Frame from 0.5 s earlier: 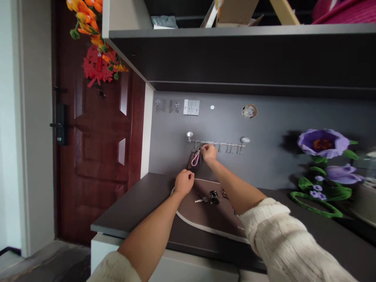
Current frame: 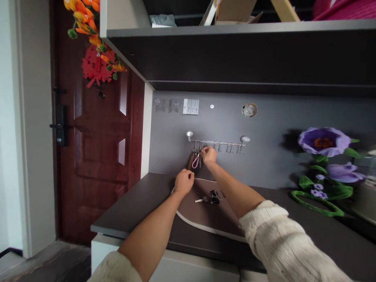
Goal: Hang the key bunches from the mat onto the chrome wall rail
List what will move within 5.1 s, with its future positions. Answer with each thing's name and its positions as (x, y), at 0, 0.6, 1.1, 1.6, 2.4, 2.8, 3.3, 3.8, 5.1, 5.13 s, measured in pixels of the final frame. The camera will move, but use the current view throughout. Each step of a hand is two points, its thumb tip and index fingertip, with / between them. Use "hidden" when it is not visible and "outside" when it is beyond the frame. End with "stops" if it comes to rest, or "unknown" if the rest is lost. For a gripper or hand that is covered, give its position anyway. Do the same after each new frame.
small silver key bunch: (202, 200) (202, 200) (202, 200) (202, 200) (203, 190) (201, 192) (206, 191) (207, 182) (203, 157) (203, 157)
left hand: (192, 173)/(193, 177) (195, 177)/(196, 179) (207, 193)/(203, 195) (204, 200)/(203, 199) (203, 186)/(202, 185) (203, 183)/(203, 182) (206, 184)/(205, 182) (199, 180)/(200, 181) stops
right hand: (204, 151)/(201, 150) (207, 158)/(204, 157) (211, 186)/(209, 185) (209, 191)/(206, 189) (206, 190)/(203, 189) (205, 188)/(204, 187) (207, 186)/(207, 187) (210, 177)/(211, 179) (203, 149)/(200, 149) (203, 149)/(200, 150)

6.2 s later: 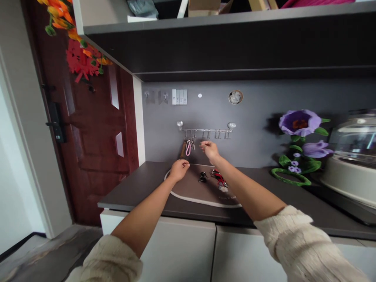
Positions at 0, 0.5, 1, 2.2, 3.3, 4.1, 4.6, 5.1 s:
black-headed key on ring: (203, 175) (203, 175) (202, 176) (199, 176) (201, 157) (196, 141) stops
left hand: (189, 165)/(190, 165) (198, 174)/(199, 175) (199, 182)/(200, 180) (197, 171)/(197, 173) (194, 168)/(195, 170) stops
right hand: (202, 145)/(201, 144) (206, 166)/(204, 164) (206, 175)/(202, 174) (201, 174)/(199, 174) (203, 152)/(203, 155) (198, 137)/(198, 137) (198, 139)/(197, 139) (202, 146)/(200, 147)

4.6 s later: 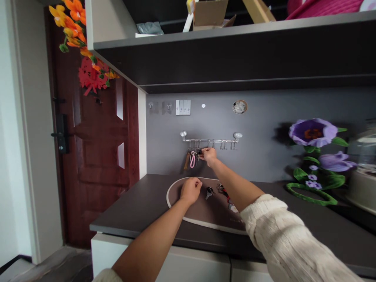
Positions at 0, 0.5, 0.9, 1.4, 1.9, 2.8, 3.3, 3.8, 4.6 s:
silver and dark keys on ring: (209, 194) (209, 194) (209, 194) (209, 194) (206, 194) (206, 192) (206, 186) (208, 163) (207, 153)
left hand: (200, 183)/(202, 186) (200, 183)/(201, 185) (200, 187)/(203, 188) (201, 190)/(203, 189) (201, 191)/(203, 189) (204, 185)/(204, 188) stops
right hand: (202, 150)/(201, 150) (206, 157)/(205, 158) (211, 180)/(209, 181) (210, 192)/(209, 192) (210, 191)/(208, 191) (207, 185)/(208, 186) (208, 181)/(209, 183) (210, 160)/(210, 160) (210, 150)/(209, 150)

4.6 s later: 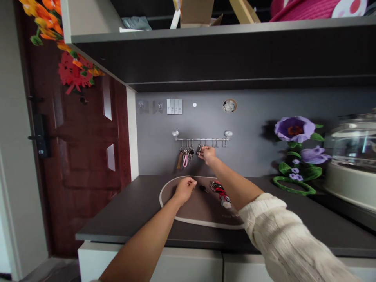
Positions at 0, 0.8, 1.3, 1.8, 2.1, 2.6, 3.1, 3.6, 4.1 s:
right hand: (202, 149)/(201, 148) (203, 153)/(204, 153) (204, 167)/(204, 166) (206, 185)/(202, 184) (205, 186)/(200, 186) (203, 185)/(200, 185) (200, 182)/(198, 181) (197, 181)/(196, 180) (198, 180)/(195, 177)

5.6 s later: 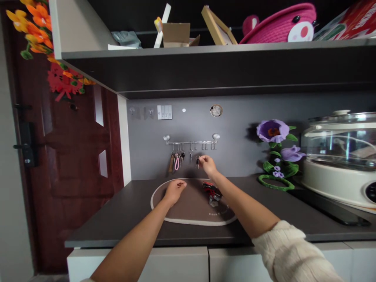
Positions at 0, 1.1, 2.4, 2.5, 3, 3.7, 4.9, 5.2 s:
key bunch with red strap: (212, 194) (212, 194) (212, 194) (212, 194) (210, 196) (212, 194) (205, 162) (204, 158)
left hand: (186, 184)/(187, 186) (186, 183)/(188, 186) (203, 189)/(205, 189) (202, 189)/(204, 190) (203, 191)/(204, 190) (205, 189)/(207, 190) (200, 181)/(201, 184) (200, 182)/(201, 184)
right hand: (199, 157)/(200, 159) (197, 151)/(197, 153) (213, 188)/(213, 189) (213, 191)/(214, 192) (214, 197)/(212, 198) (215, 185)/(214, 186) (208, 153)/(208, 154) (206, 148)/(206, 150)

